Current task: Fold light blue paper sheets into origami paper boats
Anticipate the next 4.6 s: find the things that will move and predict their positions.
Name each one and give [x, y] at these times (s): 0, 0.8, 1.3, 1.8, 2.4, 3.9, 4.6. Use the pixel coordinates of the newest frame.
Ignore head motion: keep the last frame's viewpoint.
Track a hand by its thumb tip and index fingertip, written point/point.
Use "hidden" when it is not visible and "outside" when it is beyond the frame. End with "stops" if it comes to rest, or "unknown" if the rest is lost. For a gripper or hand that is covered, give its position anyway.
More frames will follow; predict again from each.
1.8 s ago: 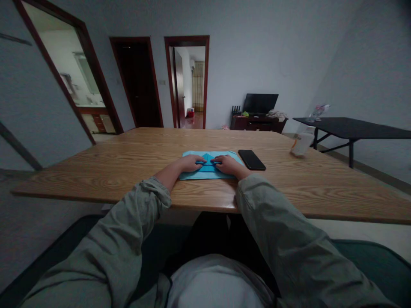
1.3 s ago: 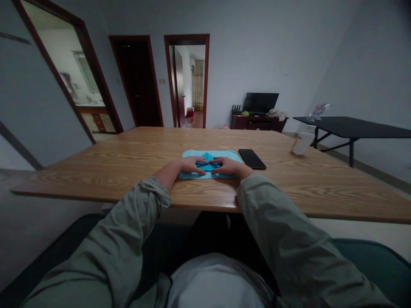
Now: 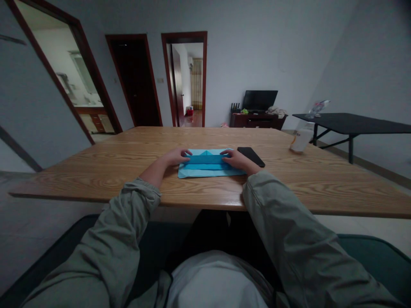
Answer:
right hand: [223, 159]/[221, 154] [224, 160]/[225, 154] [224, 160]/[226, 157] [223, 161]/[223, 157] [222, 161]/[222, 160] [221, 161]/[221, 159] [216, 165]/[219, 158]

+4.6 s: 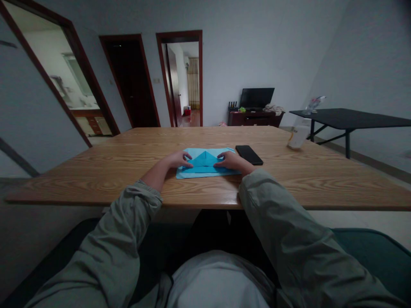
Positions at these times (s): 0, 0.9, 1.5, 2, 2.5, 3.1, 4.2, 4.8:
folded blue origami paper: [204, 162] [205, 154] [205, 147] [205, 136] [204, 137] [204, 141] [204, 148] [205, 158]
left hand: [192, 168]/[191, 161] [192, 158]/[191, 154] [189, 148]/[185, 147] [205, 146]/[204, 140] [194, 142]/[196, 141] [191, 144]/[192, 144] [191, 151]/[190, 149] [188, 168]/[192, 159]
right hand: [215, 166]/[217, 158] [220, 153]/[219, 152] [219, 149]/[220, 148] [215, 142]/[215, 141] [214, 145]/[212, 141] [221, 145]/[225, 139] [222, 148]/[220, 146] [223, 160]/[220, 160]

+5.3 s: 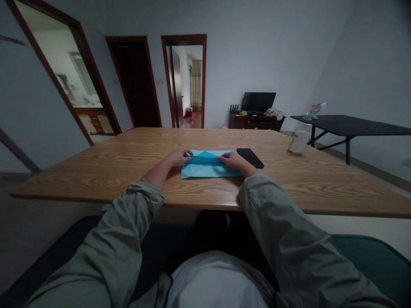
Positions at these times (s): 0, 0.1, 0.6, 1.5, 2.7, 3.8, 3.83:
folded blue origami paper: [205, 157] [206, 158] [206, 157] [205, 158] [205, 159] [209, 149] [209, 148]
left hand: [191, 160]/[193, 156] [191, 159]/[191, 155] [190, 161]/[187, 157] [190, 162]/[188, 156] [189, 163]/[190, 160] [201, 142]/[199, 134] [202, 141]/[199, 133]
right hand: [218, 158]/[221, 161] [220, 159]/[222, 154] [223, 160]/[225, 154] [223, 161]/[224, 162] [223, 161]/[223, 159] [217, 155]/[213, 153] [218, 154]/[214, 152]

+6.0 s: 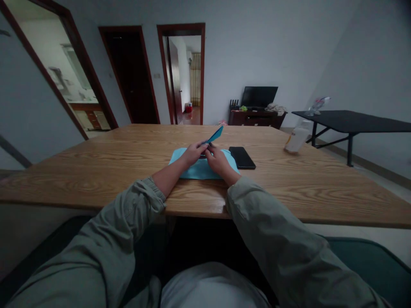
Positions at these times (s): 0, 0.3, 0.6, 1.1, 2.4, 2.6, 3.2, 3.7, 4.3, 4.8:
folded blue origami paper: [214, 137] [205, 135] [208, 136] [204, 143] [210, 146] [214, 148] [200, 163] [199, 164] [203, 168] [203, 163]
left hand: [209, 145]/[211, 143] [208, 145]/[209, 142] [207, 145]/[209, 145] [207, 149]/[205, 141] [201, 151]/[205, 145] [204, 154]/[209, 151] [187, 167]/[195, 161] [194, 168]/[195, 166] [200, 164]/[201, 159] [201, 166]/[200, 159]
right hand: [205, 150]/[200, 147] [201, 155]/[204, 140] [202, 151]/[201, 143] [204, 152]/[199, 147] [208, 149]/[209, 148] [210, 148]/[212, 151] [209, 168]/[203, 158] [204, 169]/[204, 165] [208, 164]/[205, 162] [206, 165]/[208, 153]

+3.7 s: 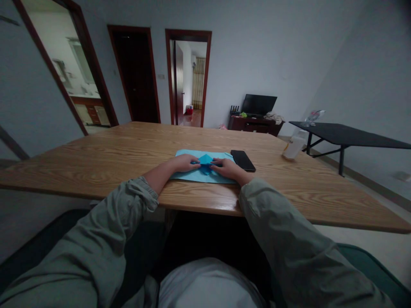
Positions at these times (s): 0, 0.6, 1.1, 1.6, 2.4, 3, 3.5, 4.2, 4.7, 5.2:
folded blue origami paper: [205, 163] [208, 167] [209, 163] [203, 141] [214, 147] [213, 150] [212, 155] [212, 159] [213, 155] [214, 154]
left hand: [201, 166]/[200, 165] [205, 163]/[206, 159] [207, 165]/[205, 158] [203, 141]/[201, 140] [207, 153]/[211, 152] [210, 157]/[212, 153] [211, 156]/[211, 147] [212, 158]/[214, 152] [211, 154]/[209, 153] [209, 147]/[202, 149]
right hand: [210, 167]/[210, 165] [214, 163]/[211, 161] [212, 164]/[214, 153] [218, 147]/[220, 142] [219, 148]/[216, 148] [214, 154]/[212, 152] [216, 148]/[211, 152] [212, 153]/[211, 155] [217, 148]/[217, 152] [219, 147]/[219, 151]

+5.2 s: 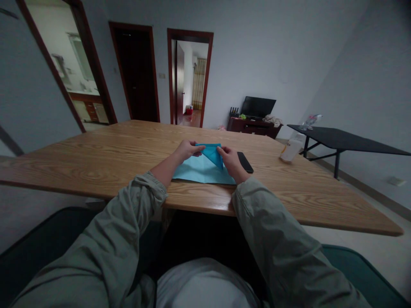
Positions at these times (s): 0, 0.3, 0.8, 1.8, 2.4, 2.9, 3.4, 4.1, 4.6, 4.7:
left hand: [208, 147]/[201, 149] [206, 143]/[201, 143] [216, 161]/[212, 161] [214, 154]/[215, 147] [216, 153]/[216, 145] [214, 151]/[213, 144] [205, 151]/[209, 142] [205, 150]/[210, 143] [207, 149]/[206, 139] [206, 149]/[205, 138]
right hand: [217, 147]/[217, 151] [215, 149]/[214, 151] [217, 147]/[217, 149] [212, 152]/[211, 145] [214, 150]/[210, 145] [212, 155]/[208, 146] [216, 152]/[212, 146] [220, 154]/[213, 143] [216, 154]/[214, 142] [215, 152]/[216, 141]

